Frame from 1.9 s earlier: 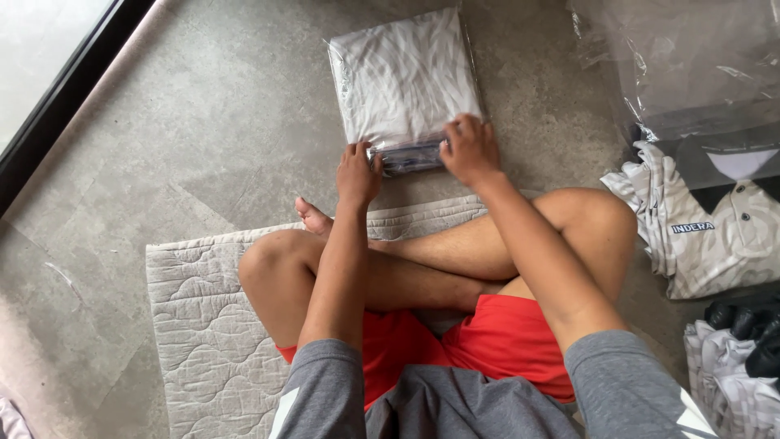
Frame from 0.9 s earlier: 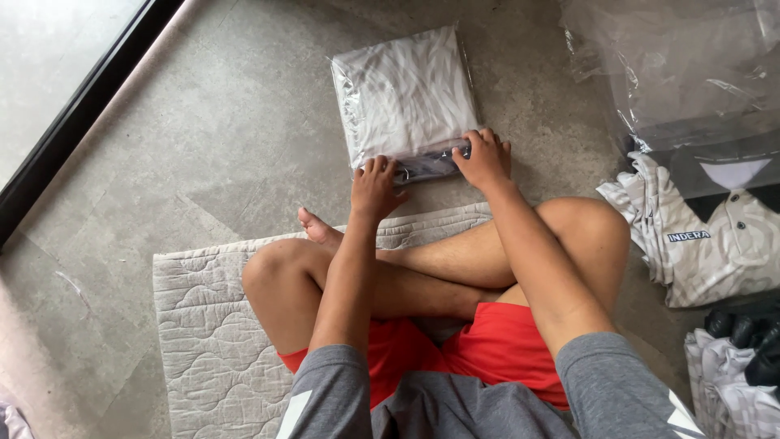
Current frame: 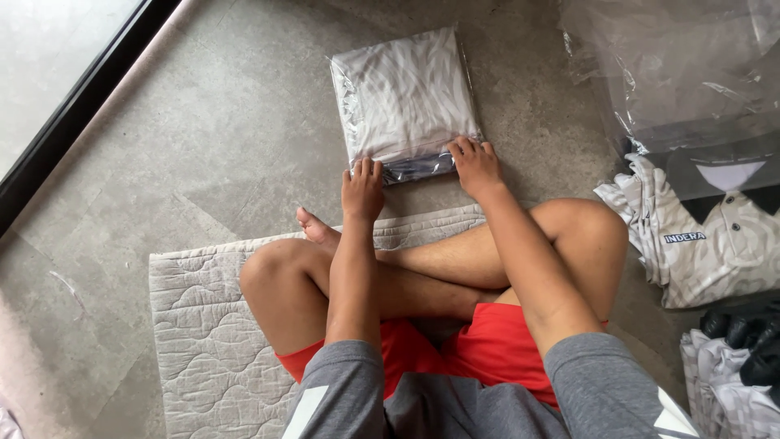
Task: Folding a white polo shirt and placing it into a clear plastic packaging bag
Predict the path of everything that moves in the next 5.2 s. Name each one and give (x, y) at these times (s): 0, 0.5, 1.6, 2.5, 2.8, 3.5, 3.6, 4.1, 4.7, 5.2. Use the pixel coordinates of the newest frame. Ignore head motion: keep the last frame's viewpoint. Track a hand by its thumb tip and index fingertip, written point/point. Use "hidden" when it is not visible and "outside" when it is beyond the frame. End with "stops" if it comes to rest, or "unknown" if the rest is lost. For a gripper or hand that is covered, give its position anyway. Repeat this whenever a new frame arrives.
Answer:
white polo shirt in clear plastic bag: (406, 106) (407, 103) (429, 123) (415, 161) (411, 160) (402, 136) (404, 137) (406, 156) (407, 169) (388, 160)
left hand: (375, 187)/(375, 170) (384, 186)/(372, 167) (384, 164)/(371, 156) (344, 142)/(321, 139) (355, 169)/(343, 181) (367, 180)/(349, 184) (368, 184)/(350, 184) (364, 179)/(342, 177) (361, 165)/(352, 170) (341, 177)/(331, 161)
right hand: (464, 168)/(453, 147) (463, 162)/(459, 141) (495, 116)/(503, 136) (485, 101)/(510, 97) (460, 161)/(484, 163) (460, 161)/(477, 152) (457, 159)/(475, 148) (458, 166)/(471, 154) (441, 154)/(460, 145) (429, 156)/(446, 132)

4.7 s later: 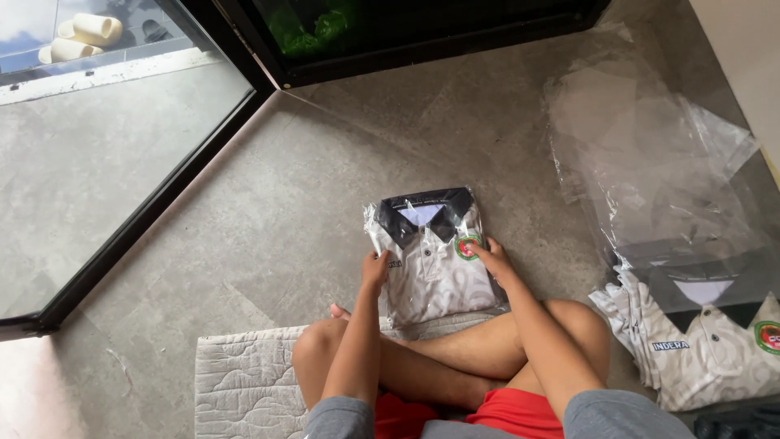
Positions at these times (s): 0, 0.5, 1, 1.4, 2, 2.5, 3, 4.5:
white polo shirt in clear plastic bag: (430, 256) (414, 249) (215, 371) (341, 412) (332, 419) outside (294, 435) outside
left hand: (388, 250)/(379, 253) (373, 264)/(364, 248) (203, 432)/(186, 431) outside outside outside outside outside
right hand: (463, 246)/(480, 238) (452, 247)/(467, 226) (252, 345)/(237, 322) (336, 390)/(329, 363) (333, 374)/(328, 349) (306, 437)/(270, 426) (290, 427)/(259, 416) (286, 434)/(262, 416)

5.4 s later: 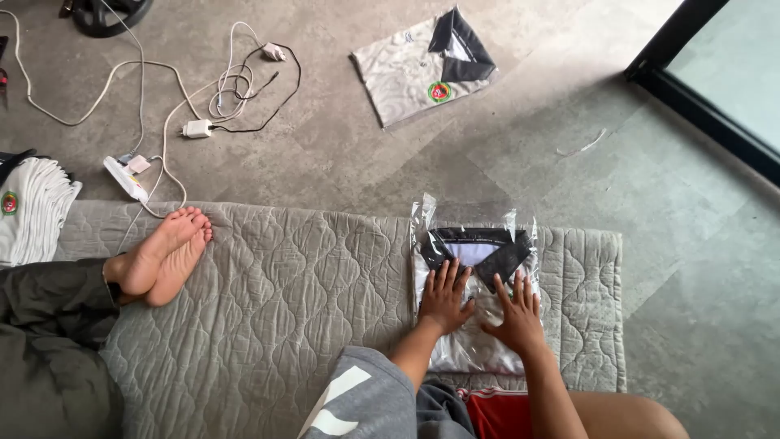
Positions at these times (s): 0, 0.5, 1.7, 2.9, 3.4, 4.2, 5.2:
left hand: (472, 302)/(468, 268) (461, 354)/(465, 299) outside outside outside outside outside
right hand: (481, 324)/(498, 274) (478, 346)/(498, 292) outside outside outside outside outside

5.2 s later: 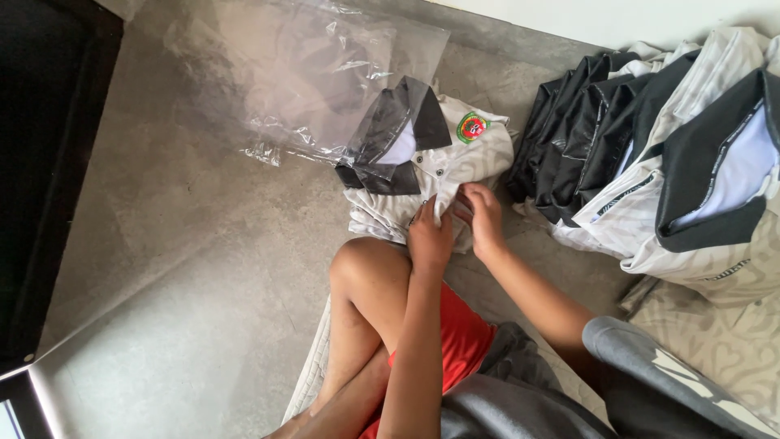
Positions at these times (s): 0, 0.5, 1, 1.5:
left hand: (449, 218)/(439, 196) (474, 227)/(469, 205) (433, 211)/(404, 201) (417, 196)/(427, 203)
right hand: (467, 188)/(466, 186) (487, 182)/(473, 183) (496, 176)/(476, 176) (521, 175)/(490, 170)

